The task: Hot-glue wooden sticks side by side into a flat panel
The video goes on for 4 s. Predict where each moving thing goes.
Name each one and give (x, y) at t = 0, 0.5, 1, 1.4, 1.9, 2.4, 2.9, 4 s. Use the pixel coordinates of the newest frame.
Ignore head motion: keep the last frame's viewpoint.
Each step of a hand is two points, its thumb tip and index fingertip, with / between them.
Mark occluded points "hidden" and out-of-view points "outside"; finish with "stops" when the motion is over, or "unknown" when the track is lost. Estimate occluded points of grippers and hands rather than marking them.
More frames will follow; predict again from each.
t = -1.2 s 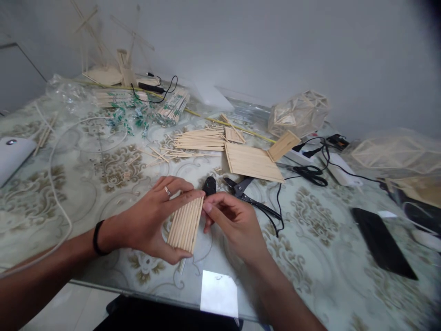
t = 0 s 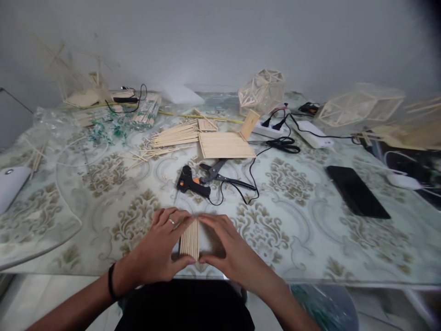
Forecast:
right hand: (202, 256)/(194, 220) (203, 254)/(197, 218) (204, 254)/(200, 211) (203, 256)/(199, 214) stops

